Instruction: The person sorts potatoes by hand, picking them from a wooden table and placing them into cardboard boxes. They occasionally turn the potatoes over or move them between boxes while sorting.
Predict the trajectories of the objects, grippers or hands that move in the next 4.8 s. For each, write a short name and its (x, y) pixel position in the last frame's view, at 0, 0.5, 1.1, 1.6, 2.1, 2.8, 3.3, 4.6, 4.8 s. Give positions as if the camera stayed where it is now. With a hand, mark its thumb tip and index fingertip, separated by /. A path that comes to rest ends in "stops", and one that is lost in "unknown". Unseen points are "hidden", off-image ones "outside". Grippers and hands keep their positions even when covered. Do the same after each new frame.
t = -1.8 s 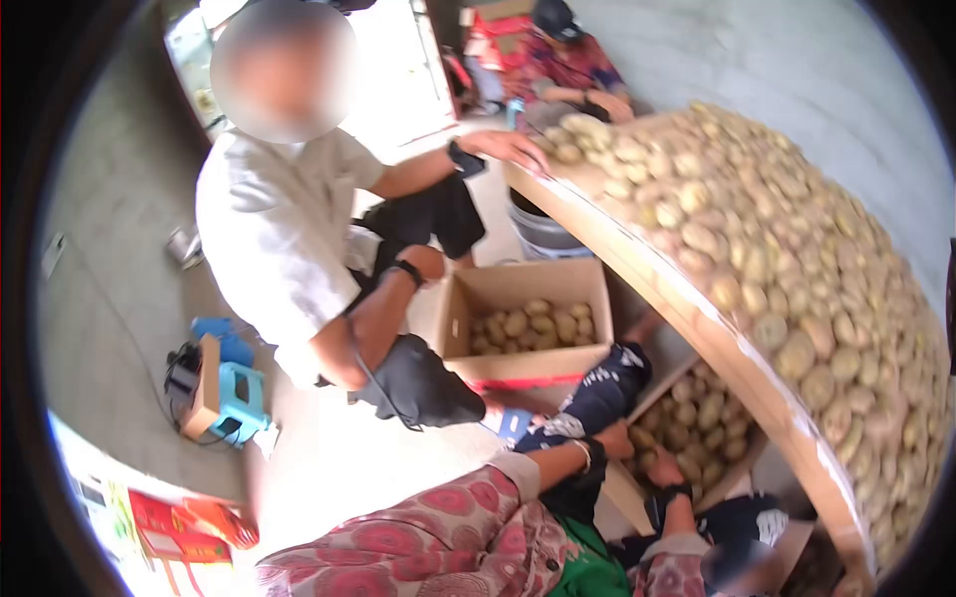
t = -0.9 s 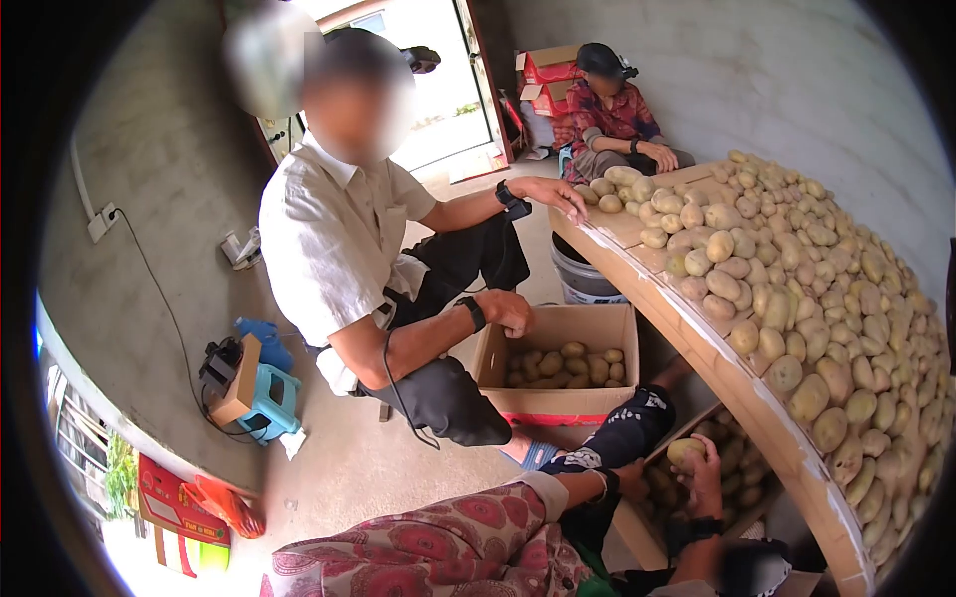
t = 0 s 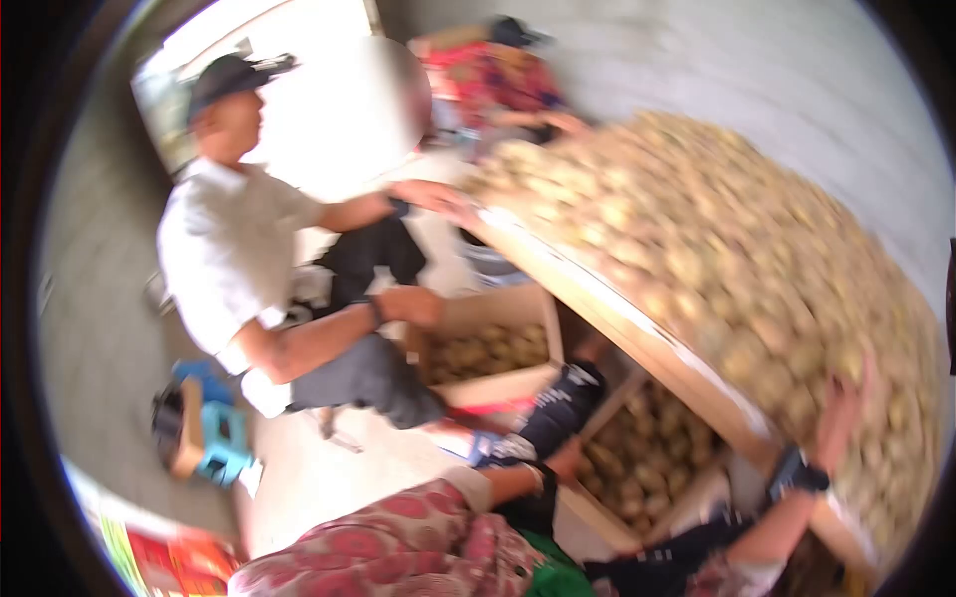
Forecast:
pale yellow potato: hidden hidden hidden hidden hidden hidden hidden (715, 273) (728, 306)
left hand: (573, 487)/(577, 439) (577, 484)/(590, 446) (581, 499)/(582, 439) (601, 482)/(617, 456) (627, 527)/(635, 518) (649, 501)/(650, 489) (635, 534)/(640, 526) (736, 308)/(731, 284) (736, 319)/(733, 288)
right hand: (835, 377)/(843, 362) (822, 330)/(835, 303) (813, 335)/(821, 313) (768, 347)/(770, 329) (719, 373)/(717, 361) (736, 425)/(740, 414) (733, 426)/(735, 419) (788, 411)/(789, 403) (790, 413)/(790, 408)

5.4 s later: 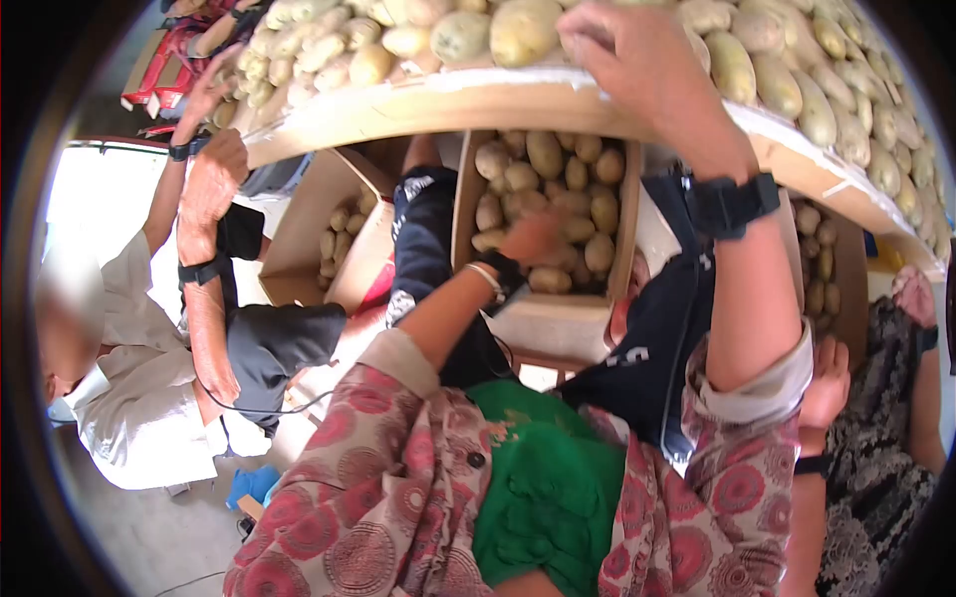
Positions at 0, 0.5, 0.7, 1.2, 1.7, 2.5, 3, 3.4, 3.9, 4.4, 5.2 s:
pale oblong potato: hidden hidden (557, 277) outside outside outside outside outside stops
left hand: (558, 243)/(564, 216) (574, 233)/(573, 212) (575, 267)/(562, 251) outside outside (515, 198)/(519, 185) outside (502, 30)/(528, 10) (546, 284)/(565, 265) (612, 250)/(629, 230) (599, 248)/(597, 228)
right hand: (584, 33)/(585, 31) (594, 14)/(594, 11) (600, 15)/(595, 10) (609, 21)/(605, 5) (592, 16)/(588, 7) (640, 65)/(633, 57) (639, 70)/(627, 56) (651, 67)/(645, 54) (683, 116)/(686, 102) (690, 110)/(690, 94) (690, 67)/(688, 54)

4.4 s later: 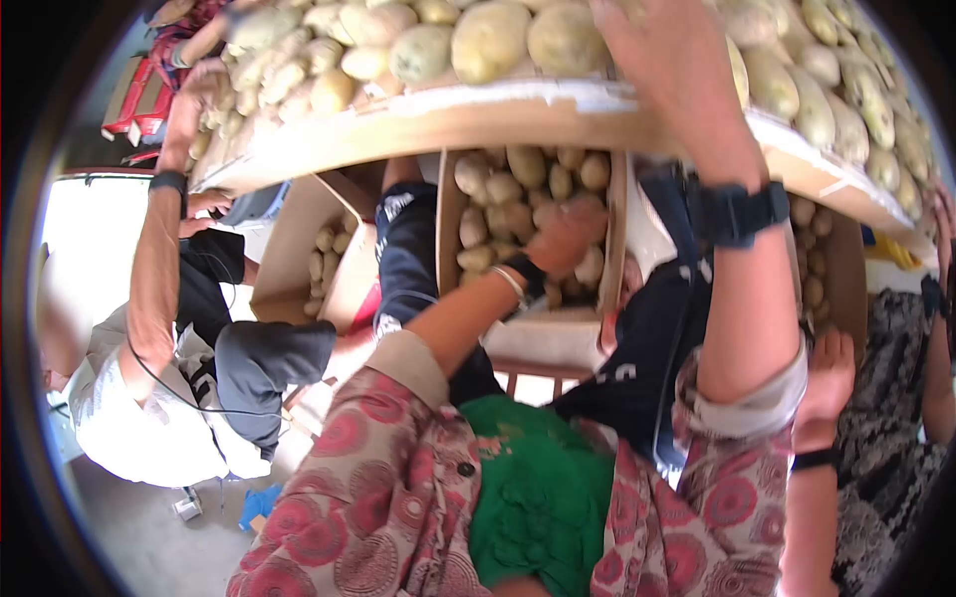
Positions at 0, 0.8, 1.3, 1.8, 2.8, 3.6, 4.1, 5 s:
golden oblong potato: hidden hidden (553, 252) outside hidden (451, 1) stops
tan oval potato: hidden hidden hidden hidden hidden hidden (565, 232) outside
left hand: (585, 236)/(601, 213) (572, 236)/(569, 216) (554, 269)/(551, 248) (429, 3)/outside (515, 283)/(523, 264) (561, 299)/(560, 289) (573, 235)/(583, 207) outside
right hand: (619, 43)/(621, 30) outside outside outside (647, 15)/(641, 22) outside outside outside

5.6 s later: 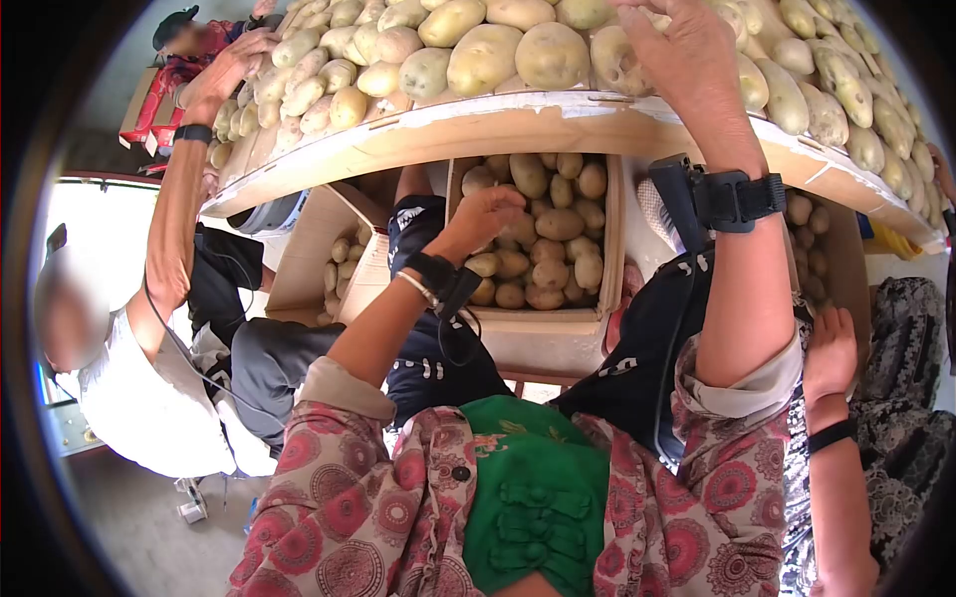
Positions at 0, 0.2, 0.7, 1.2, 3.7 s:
left hand: (515, 213)/(523, 204) (533, 233)/(536, 214) (568, 238)/(566, 206) (574, 252)/(574, 220) unknown
right hand: (629, 10)/(630, 4) (621, 7)/outside (513, 55)/(507, 47) (511, 57)/(505, 54) unknown

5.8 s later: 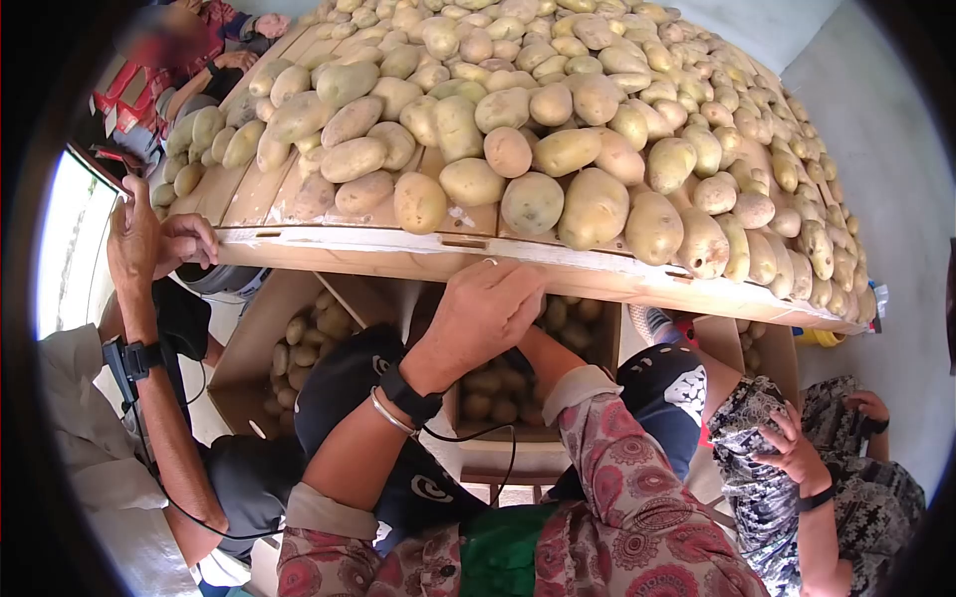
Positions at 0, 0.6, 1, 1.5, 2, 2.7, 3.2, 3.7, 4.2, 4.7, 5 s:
large pale lumpy potato: hidden (794, 271) (770, 157) hidden hidden hidden hidden hidden hidden hidden hidden
light yellow oval potato: hidden hidden hidden hidden hidden (559, 404) (702, 281) (687, 96) hidden hidden hidden
left hand: (535, 288)/(542, 279) (471, 201)/(475, 193) (424, 178)/(428, 167) (414, 189)/(419, 179) (407, 199)/(412, 188) (424, 195)/(429, 185) (408, 180)/(413, 173) (397, 174)/(402, 168) (406, 175)/(411, 171) (402, 184)/(408, 177) (395, 184)/(401, 178)
right hand: (732, 436)/(732, 395) (797, 302)/(803, 245) (761, 154)/(776, 140) (739, 183)/(731, 163) (570, 380)/(572, 377) (555, 407)/(557, 394) (739, 272)/(703, 245) (705, 85)/(715, 82) (628, 335)/(604, 331) (553, 345)/(549, 333) (510, 364)/(516, 328)

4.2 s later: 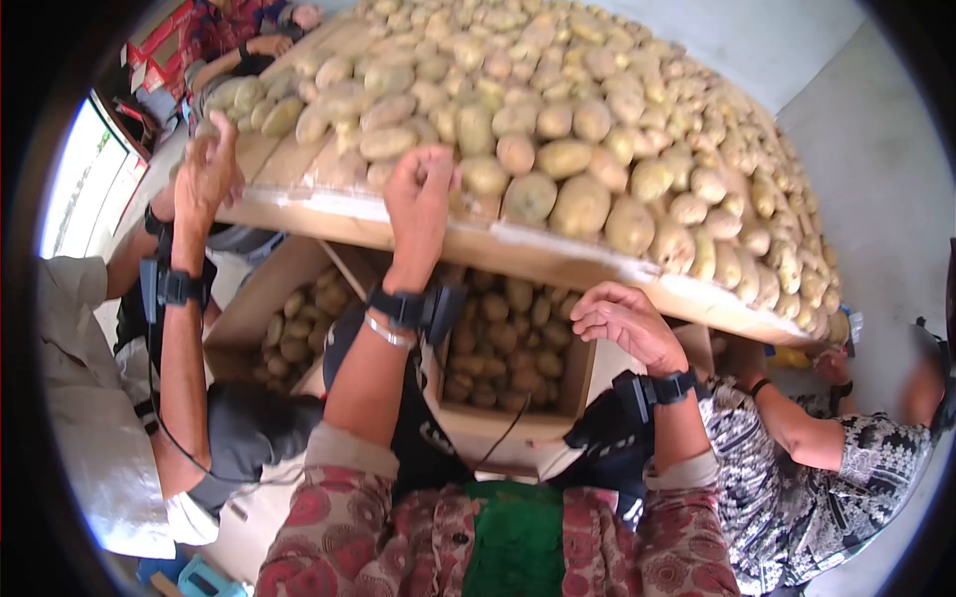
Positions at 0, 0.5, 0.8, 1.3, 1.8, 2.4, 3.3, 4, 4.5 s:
large brownish potato: hidden hidden hidden (499, 348) (572, 320) (574, 169) stops
left hand: (444, 156)/(448, 154) (440, 163)/(445, 158) (436, 161)/(440, 158) (443, 162)/(448, 159) (450, 165)/(455, 161) (444, 162)/(450, 158) (461, 173)/(468, 178) (476, 174)/(482, 172) (492, 178)/(497, 173)
right hand: (603, 301)/(584, 300) (538, 332)/(535, 323) (497, 350)/(505, 318) (494, 362)/(505, 334) (578, 321)/(568, 295) (605, 195)/(589, 148) (539, 329)/(541, 321) (501, 274)/(514, 263) (507, 343)/(520, 313)

